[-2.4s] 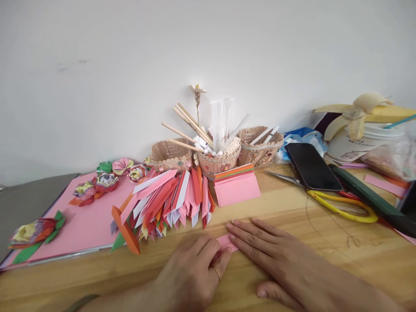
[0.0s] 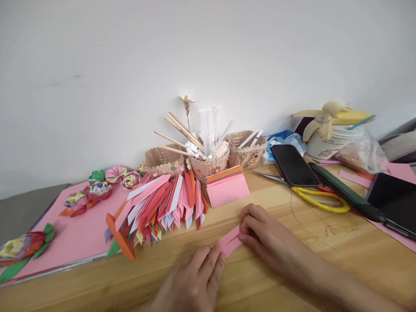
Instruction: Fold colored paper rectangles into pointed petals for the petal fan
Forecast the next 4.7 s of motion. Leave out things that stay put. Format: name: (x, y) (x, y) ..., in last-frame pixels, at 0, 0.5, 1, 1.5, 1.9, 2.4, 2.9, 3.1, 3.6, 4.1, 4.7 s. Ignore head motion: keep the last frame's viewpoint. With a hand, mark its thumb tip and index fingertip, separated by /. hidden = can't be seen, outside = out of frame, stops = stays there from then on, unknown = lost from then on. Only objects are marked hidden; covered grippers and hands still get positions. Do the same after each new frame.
pink folded paper petal: (230, 241) (232, 239) (227, 245) (226, 246) (225, 244) (227, 245) (229, 245) (230, 243) (231, 242) (231, 234) (209, 210)
left hand: (211, 270)/(223, 255) (213, 270)/(224, 255) (210, 274)/(220, 257) (224, 271)/(223, 258) (220, 249)/(219, 256) (211, 244)/(215, 248) (217, 248)/(233, 244) (215, 259)/(225, 247) (212, 246)/(215, 254) (203, 239)/(214, 242) (188, 209)/(191, 213)
right hand: (241, 230)/(243, 241) (246, 230)/(234, 226) (251, 282)/(228, 230) (241, 254)/(229, 242) (236, 246)/(233, 248) (237, 234)/(239, 242) (245, 243)/(232, 246) (256, 252)/(232, 240) (254, 242)/(236, 234) (250, 225)/(249, 235) (227, 202)/(236, 217)

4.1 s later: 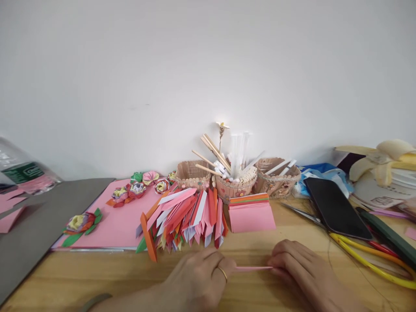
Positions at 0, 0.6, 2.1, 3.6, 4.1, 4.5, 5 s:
pink folded paper petal: (251, 269) (230, 236) (191, 194) hidden hidden hidden hidden
pink paper rectangle: (252, 218) (252, 218) (252, 218) (249, 274) (254, 284) (253, 288) (254, 289)
left hand: (223, 265)/(232, 272) (211, 229)/(213, 234) (176, 199)/(180, 195) (233, 270)/(235, 280) (236, 274)/(242, 288) (225, 274)/(235, 276) (223, 272)/(228, 278)
right hand: (274, 266)/(271, 277) (250, 232)/(258, 252) (279, 219)/(282, 229) (281, 289)/(275, 303) (280, 280)/(286, 297) (277, 273)/(279, 286) (274, 267)/(278, 283)

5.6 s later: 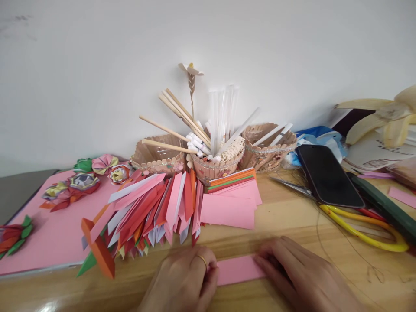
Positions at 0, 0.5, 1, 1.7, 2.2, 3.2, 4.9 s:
pink paper rectangle: (238, 270) (238, 268) (237, 267) (247, 261) (236, 268) (236, 266) (236, 279)
left hand: (204, 265)/(210, 273) (203, 261)/(212, 272) (203, 253)/(208, 264) (233, 293)/(241, 271) (206, 309)/(213, 277) (199, 301)/(210, 278) (217, 301)/(245, 304)
right hand: (263, 253)/(266, 268) (262, 255)/(267, 268) (261, 255)/(269, 271) outside/(235, 277) outside/(261, 278) outside/(272, 275) outside

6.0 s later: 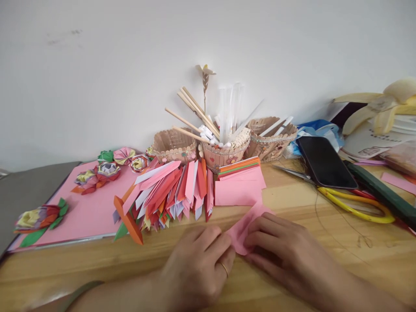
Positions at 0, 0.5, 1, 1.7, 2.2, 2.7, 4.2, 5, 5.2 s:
pink paper rectangle: (247, 230) (241, 224) (242, 223) (244, 232) (246, 249) (262, 262) (259, 270) (261, 274) (262, 276)
left hand: (234, 246)/(234, 252) (230, 250)/(235, 251) (234, 244)/(233, 250) (230, 245)/(233, 240) (231, 256)/(235, 247) (230, 258)/(238, 248) (232, 248)/(243, 244) (236, 252)/(241, 247) (236, 254)/(244, 244)
right hand: (247, 246)/(251, 257) (250, 239)/(250, 251) (248, 236)/(248, 249) (260, 251)/(240, 250) (250, 259)/(235, 256) (249, 226)/(249, 232) (273, 249)/(255, 254) (271, 254)/(256, 258) (270, 252)/(256, 258)

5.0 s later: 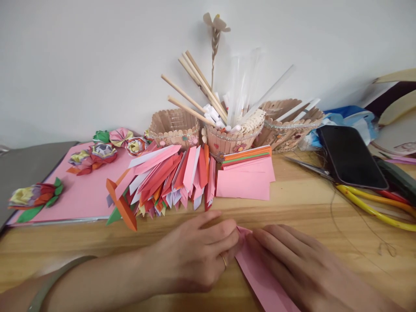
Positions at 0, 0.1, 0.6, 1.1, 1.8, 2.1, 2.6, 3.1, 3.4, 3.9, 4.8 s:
pink paper rectangle: (263, 276) (264, 277) (267, 276) (266, 275) (259, 230) (256, 226) (254, 223) (254, 223) (254, 222) (253, 232) (266, 269)
left hand: (237, 248)/(242, 242) (236, 250)/(246, 239) (231, 250)/(242, 240) (233, 246)/(242, 239) (240, 266)/(248, 255) (241, 264)/(247, 258) (243, 256)/(246, 250) (243, 255)/(243, 252) (240, 260)/(246, 250) (233, 251)/(242, 235) (238, 254)/(247, 242)
right hand: (279, 258)/(258, 256) (278, 256)/(258, 255) (281, 252)/(259, 246) unknown

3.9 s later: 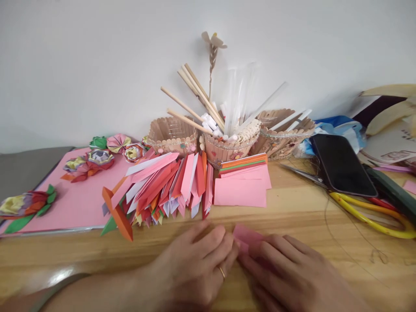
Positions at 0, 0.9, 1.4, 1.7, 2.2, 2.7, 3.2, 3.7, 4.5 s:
pink paper rectangle: (250, 241) (263, 280) (262, 285) (262, 285) (262, 285) (263, 286) (265, 286) (265, 285) (244, 237)
left hand: (230, 262)/(239, 244) (235, 265)/(244, 252) (234, 263)/(245, 250) (235, 266)/(244, 252) (237, 268)/(245, 256) (239, 265)/(246, 251) (239, 264)/(243, 253) (233, 267)/(243, 253) (227, 251)/(230, 245)
right hand: (259, 279)/(236, 258) (255, 234)/(257, 245) (289, 283)/(260, 274) (282, 280)/(259, 268) (284, 287)/(260, 275) (267, 266)/(252, 264) (266, 250)/(239, 236) (295, 255)/(278, 268) (269, 248)/(262, 236)

